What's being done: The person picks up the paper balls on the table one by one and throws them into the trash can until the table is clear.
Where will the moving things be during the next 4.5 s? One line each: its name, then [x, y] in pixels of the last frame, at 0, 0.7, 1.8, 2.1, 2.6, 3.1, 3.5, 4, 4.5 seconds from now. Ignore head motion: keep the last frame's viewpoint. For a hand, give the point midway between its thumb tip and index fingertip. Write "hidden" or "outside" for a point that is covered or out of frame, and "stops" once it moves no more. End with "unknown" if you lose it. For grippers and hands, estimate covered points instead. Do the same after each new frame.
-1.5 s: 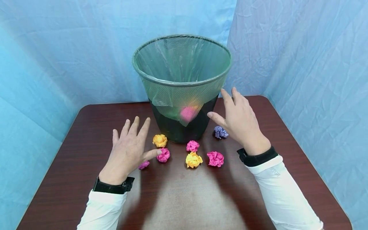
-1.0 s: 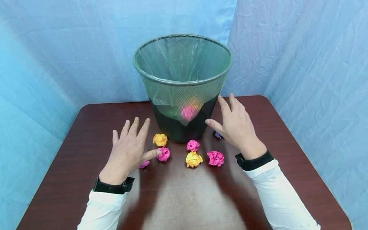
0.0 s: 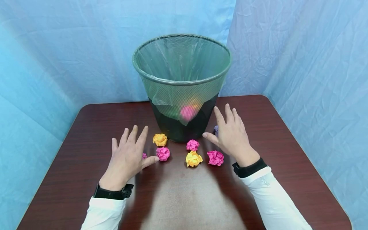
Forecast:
pink crumpled paper ball: [144, 157] [144, 157] [144, 157] [148, 159] [149, 159] [147, 156] [146, 153] [144, 147] [143, 138]
left hand: [153, 143] [151, 152] [151, 157] [151, 158] [152, 159] [150, 159] [148, 156] [147, 150] [146, 140]

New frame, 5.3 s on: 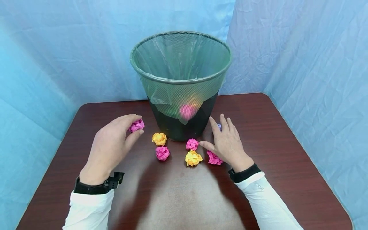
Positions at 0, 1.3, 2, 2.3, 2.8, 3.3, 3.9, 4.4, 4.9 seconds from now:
pink crumpled paper ball: [136, 126] [132, 98] [134, 73] [138, 66] [147, 56] [152, 60] [152, 63] stops
left hand: [142, 125] [140, 98] [143, 72] [146, 64] [154, 53] [160, 56] [159, 60] stops

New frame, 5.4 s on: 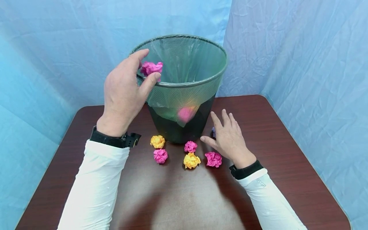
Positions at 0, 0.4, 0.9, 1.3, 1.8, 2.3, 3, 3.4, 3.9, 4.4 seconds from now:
pink crumpled paper ball: [152, 69] [171, 115] stops
left hand: [154, 63] [154, 63] [154, 63] [150, 66] [145, 77] [145, 89] [144, 108] [146, 118] [148, 131] [151, 140]

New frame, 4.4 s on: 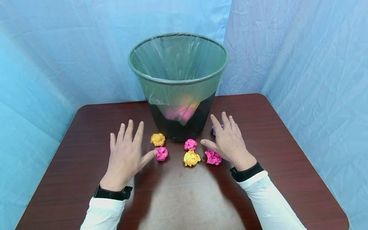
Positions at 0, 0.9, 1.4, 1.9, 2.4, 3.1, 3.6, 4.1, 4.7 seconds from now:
pink crumpled paper ball: [213, 157] [213, 157] [213, 157] [213, 157] [213, 157] [211, 155] [212, 147] [213, 140] [215, 133]
left hand: [151, 138] [156, 148] [157, 151] unknown
right hand: [208, 129] [208, 139] [207, 145] [205, 149] [207, 154] [209, 155] [209, 149] [210, 142] [212, 134]

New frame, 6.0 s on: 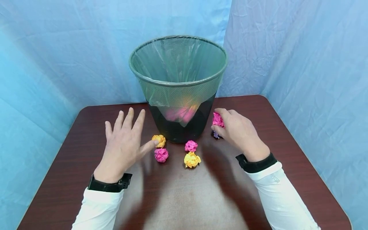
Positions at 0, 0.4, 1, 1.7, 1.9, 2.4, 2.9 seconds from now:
pink crumpled paper ball: [219, 119] [221, 112] [224, 101] [231, 82] [233, 76] [232, 66] [220, 57]
left hand: [151, 126] [152, 123] [152, 118] [151, 117] unknown
right hand: [216, 119] [218, 112] [221, 99] [227, 78] [228, 73] [227, 61] [214, 54]

